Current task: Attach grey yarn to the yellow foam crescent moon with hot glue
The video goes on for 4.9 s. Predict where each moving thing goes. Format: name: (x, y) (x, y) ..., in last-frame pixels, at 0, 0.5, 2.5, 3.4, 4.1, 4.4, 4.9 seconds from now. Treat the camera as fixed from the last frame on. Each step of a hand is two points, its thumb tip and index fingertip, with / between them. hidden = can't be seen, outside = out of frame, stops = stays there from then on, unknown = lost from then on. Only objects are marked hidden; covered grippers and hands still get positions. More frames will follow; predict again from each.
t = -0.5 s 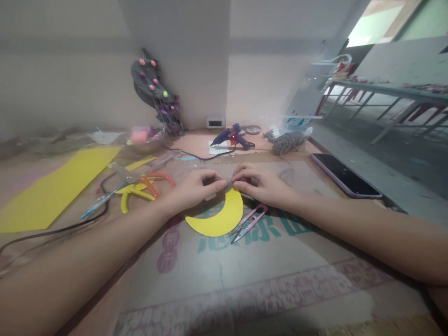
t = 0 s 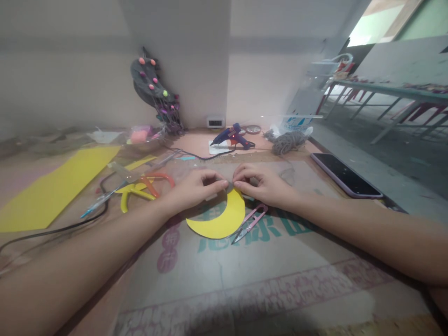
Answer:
pink thread snips: (250, 223) (250, 223) (238, 239) (242, 183) stops
right hand: (235, 184)/(235, 189) (233, 186)/(233, 189) (247, 229)/(241, 233) (244, 182)/(235, 178) (243, 186)/(235, 181) stops

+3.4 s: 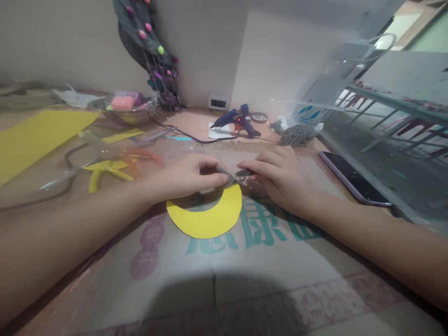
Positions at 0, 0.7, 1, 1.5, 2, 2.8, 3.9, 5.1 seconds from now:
right hand: (251, 173)/(239, 168) (248, 178)/(238, 171) (246, 180)/(237, 172) (245, 180)/(237, 172) (244, 179)/(237, 172) (245, 180)/(235, 174) (248, 175)/(235, 171) (244, 181)/(234, 173)

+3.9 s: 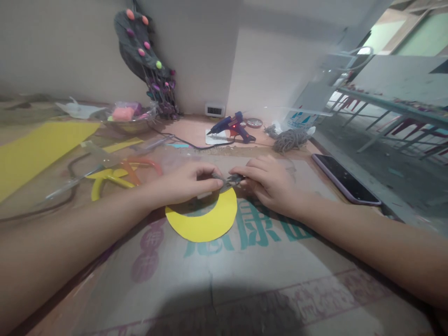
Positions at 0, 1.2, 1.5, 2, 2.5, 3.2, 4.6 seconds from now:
right hand: (242, 179)/(230, 175) (239, 185)/(230, 178) (238, 185)/(229, 180) (242, 181)/(230, 177) (239, 186)/(229, 178) stops

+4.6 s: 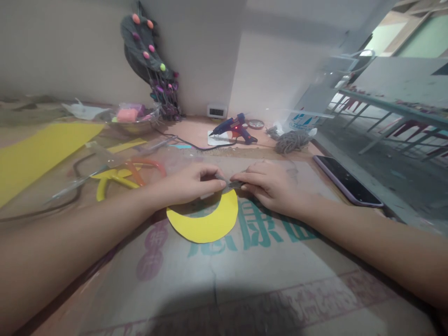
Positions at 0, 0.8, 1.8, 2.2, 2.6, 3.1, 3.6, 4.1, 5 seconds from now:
yellow foam crescent moon with grey yarn: (216, 225) (216, 226) (218, 224) (217, 225) (217, 225) (219, 224) (220, 223) (221, 216) (228, 212)
pink thread snips: (238, 185) (239, 186) (240, 182) (238, 186) (238, 187) (249, 160) (249, 154) stops
left hand: (226, 185)/(224, 190) (226, 186)/(224, 191) (226, 185)/(224, 191) (227, 185)/(224, 190) (226, 185)/(224, 191) (227, 184)/(222, 191) (228, 183)/(221, 190) (225, 175)/(221, 183) (226, 171)/(225, 174)
right hand: (241, 188)/(231, 180) (241, 188)/(230, 181) (244, 185)/(232, 179) (242, 189)/(231, 182) (241, 188)/(230, 183) (249, 169)/(237, 152) (251, 167)/(248, 163) (248, 194)/(229, 174) (240, 189)/(233, 181)

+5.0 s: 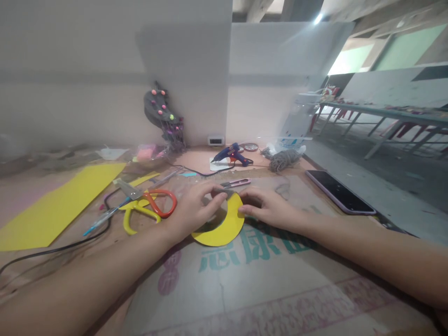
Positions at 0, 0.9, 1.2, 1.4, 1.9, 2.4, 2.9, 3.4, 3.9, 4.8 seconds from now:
yellow foam crescent moon with grey yarn: (230, 230) (229, 233) (237, 196) (241, 193) (239, 200) (245, 193) (245, 172) (244, 176) (251, 172) (244, 178)
left hand: (225, 195)/(225, 197) (225, 195)/(224, 196) (195, 170)/(204, 175) (214, 186)/(213, 198) (226, 201)/(226, 212) (229, 200)/(224, 215) (222, 187)/(220, 200) (224, 190)/(224, 201) (224, 188)/(226, 183) (221, 186)/(219, 197)
right hand: (239, 209)/(233, 202) (238, 209)/(243, 212) (250, 190)/(250, 191) (254, 191)/(253, 190) (249, 202)/(244, 203) (251, 204)/(241, 203) (247, 200)/(246, 192) (247, 183)/(245, 168) (247, 184)/(247, 185) (254, 173)/(250, 171)

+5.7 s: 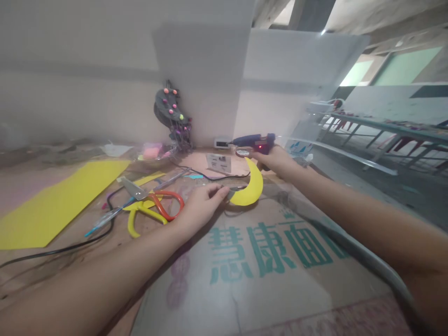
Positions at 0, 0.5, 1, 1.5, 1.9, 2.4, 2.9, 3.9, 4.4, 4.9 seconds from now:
yellow foam crescent moon with grey yarn: (255, 188) (254, 197) (256, 205) (252, 190) (243, 188) (249, 186) stops
dark blue hot glue gun: (258, 142) (290, 164) (229, 156) (260, 142) (283, 190) (268, 207) (262, 209) stops
small white paper card: (219, 163) (223, 175) (215, 171) (224, 165) stops
left hand: (229, 188)/(225, 202) (229, 190)/(222, 203) (233, 197)/(223, 208) (224, 185)/(223, 197) (220, 180)/(217, 194) (224, 184)/(219, 198) stops
right hand: (248, 154)/(251, 157) (268, 172)/(266, 175) (228, 169)/(232, 165) (249, 154)/(247, 156) (263, 196)/(256, 195) (257, 208)/(254, 208) (255, 206)/(261, 210) (255, 208)/(251, 194) (252, 210)/(249, 197) (253, 210)/(248, 196)

